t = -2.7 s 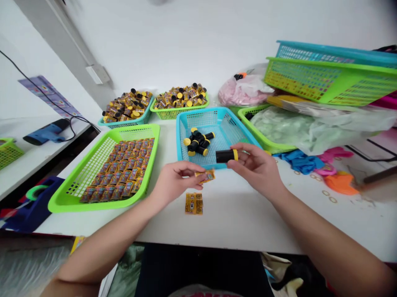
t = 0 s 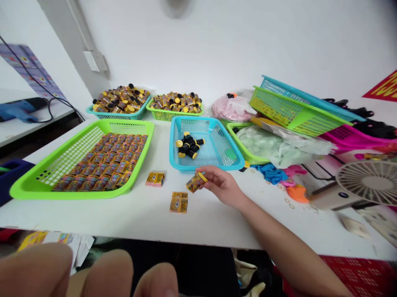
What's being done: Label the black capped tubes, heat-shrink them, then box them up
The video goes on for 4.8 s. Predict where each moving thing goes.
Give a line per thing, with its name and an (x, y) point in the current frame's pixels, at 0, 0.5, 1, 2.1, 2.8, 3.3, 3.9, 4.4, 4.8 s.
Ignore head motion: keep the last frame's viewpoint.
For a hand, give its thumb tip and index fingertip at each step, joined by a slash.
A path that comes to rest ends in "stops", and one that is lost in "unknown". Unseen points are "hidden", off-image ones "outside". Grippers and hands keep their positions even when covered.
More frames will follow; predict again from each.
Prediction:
black tube with yellow cap: (197, 181) (196, 185) (199, 178) (194, 181) (190, 185) (188, 184) (192, 184) (186, 182) (187, 185)
yellow printed label sleeve: (195, 183) (195, 187) (197, 178) (191, 181) (188, 186) (185, 186) (187, 184) (183, 184) (184, 187)
right hand: (204, 183)/(198, 172) (203, 188)/(196, 176) (206, 182)/(200, 171) (194, 193)/(191, 171) (190, 194)/(186, 178) (187, 198)/(186, 181) (194, 190)/(194, 178) (187, 202)/(184, 178) (187, 200)/(182, 182)

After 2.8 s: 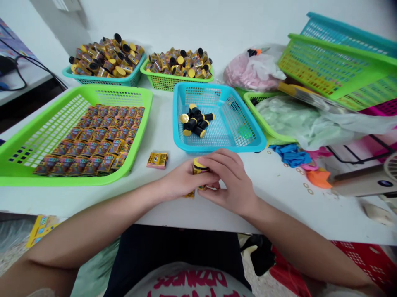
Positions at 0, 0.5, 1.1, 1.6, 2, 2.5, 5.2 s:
black tube with yellow cap: (200, 171) (197, 169) (203, 169) (196, 167) (198, 171) (113, 78) (140, 104)
yellow printed label sleeve: (200, 174) (196, 173) (199, 170) (194, 170) (196, 175) hidden (140, 105)
left hand: (222, 177)/(217, 181) (211, 178)/(204, 151) (205, 175)/(202, 142) (211, 173)/(205, 143) (213, 183)/(211, 141) (140, 92)/(137, 91) (173, 231)/(190, 217)
right hand: (199, 181)/(197, 163) (196, 185)/(197, 167) (205, 177)/(205, 162) (196, 191)/(194, 164) (197, 189)/(193, 170) (215, 157)/(215, 138) (216, 153)/(213, 151)

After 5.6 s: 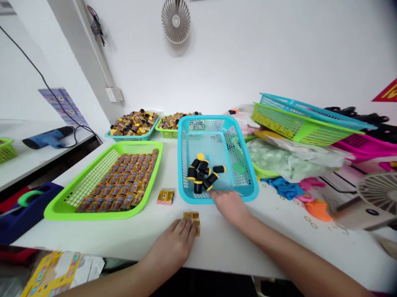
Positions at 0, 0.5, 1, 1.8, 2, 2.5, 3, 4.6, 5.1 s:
black tube with yellow cap: hidden hidden (198, 173) (206, 188) (207, 189) (199, 199) (198, 197) (188, 200) (136, 142)
yellow printed label sleeve: (192, 223) (189, 221) (193, 211) (198, 195) (198, 194) (195, 200) (195, 198) (187, 202) (171, 180)
left hand: (188, 237)/(195, 226) (185, 241)/(195, 231) (179, 262)/(200, 249) (196, 196)/(193, 174) (198, 196)/(190, 171) (205, 207)/(193, 171) (204, 205)/(193, 171) (192, 210)/(194, 188) (145, 147)/(142, 146)
right hand: (217, 199)/(212, 198) (196, 175)/(209, 187) (196, 180)/(195, 174) (211, 186)/(207, 180) (210, 190)/(207, 183) (206, 207)/(198, 194) (206, 191)/(208, 195) (199, 212)/(198, 187) (202, 183)/(196, 182)

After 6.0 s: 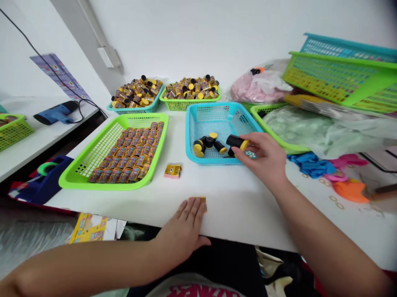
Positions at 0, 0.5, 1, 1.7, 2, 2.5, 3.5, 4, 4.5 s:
black tube with yellow cap: (237, 143) (230, 147) (237, 150) (223, 163) (223, 164) (211, 173) (203, 168) (141, 126) (144, 126)
black tube with yellow cap: hidden hidden hidden hidden hidden hidden (231, 148) (231, 150) (223, 152)
yellow printed label sleeve: (200, 204) (195, 197) (211, 155) (204, 167) (205, 168) (206, 175) (201, 171) (137, 127) (142, 126)
left hand: (205, 234)/(203, 208) (188, 199)/(199, 200) (216, 150)/(214, 162) (216, 174)/(211, 178) (216, 176)/(217, 165) (214, 181)/(211, 147) (212, 174)/(189, 137) (154, 131)/(148, 130) (154, 123)/(148, 124)
right hand: (235, 148)/(238, 138) (230, 154)/(232, 142) (242, 154)/(239, 141) (227, 171)/(221, 158) (226, 172)/(220, 159) (212, 177)/(212, 158) (200, 183)/(198, 166) (229, 159)/(231, 149) (230, 159)/(225, 151)

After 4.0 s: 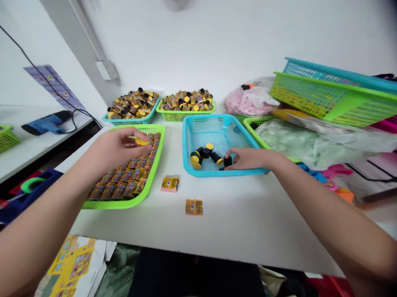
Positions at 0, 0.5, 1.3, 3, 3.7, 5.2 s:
black tube with yellow cap: (139, 141) (142, 140) (147, 138) stops
black tube with yellow cap: (228, 162) (220, 164) (235, 166) (214, 189) (202, 191) hidden
black tube with yellow cap: (236, 168) (236, 168) (236, 168) (236, 168) (236, 168) (249, 150)
yellow printed label sleeve: (135, 141) (140, 140) (147, 138) stops
yellow printed label sleeve: (194, 207) (194, 207) (193, 244) (212, 194) hidden hidden
left hand: (152, 146)/(146, 144) (151, 135)/(145, 135) (194, 274)/(202, 250) (220, 207)/(205, 159) (218, 202)/(214, 166) unknown
right hand: (226, 171)/(228, 160) (227, 171)/(222, 163) (233, 170)/(237, 160) (224, 192)/(215, 190) (209, 205)/(200, 188) (248, 152)/(252, 145)

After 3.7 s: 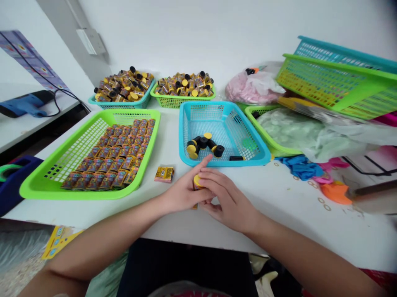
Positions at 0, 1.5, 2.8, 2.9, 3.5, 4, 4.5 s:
black tube with yellow cap: (198, 182) hidden (131, 121) stops
black tube with yellow cap: (236, 158) (250, 139) (237, 157) (237, 158) (232, 172) (218, 174) (213, 182)
yellow printed label sleeve: (189, 199) (189, 199) (202, 182) (212, 169) (215, 180) (207, 178) (211, 188)
right hand: (204, 196)/(196, 179) (250, 141)/(254, 134) (237, 164)/(237, 150) (241, 163)/(238, 148) (235, 175)/(228, 163) (224, 184)/(218, 166) (216, 196)/(213, 177)

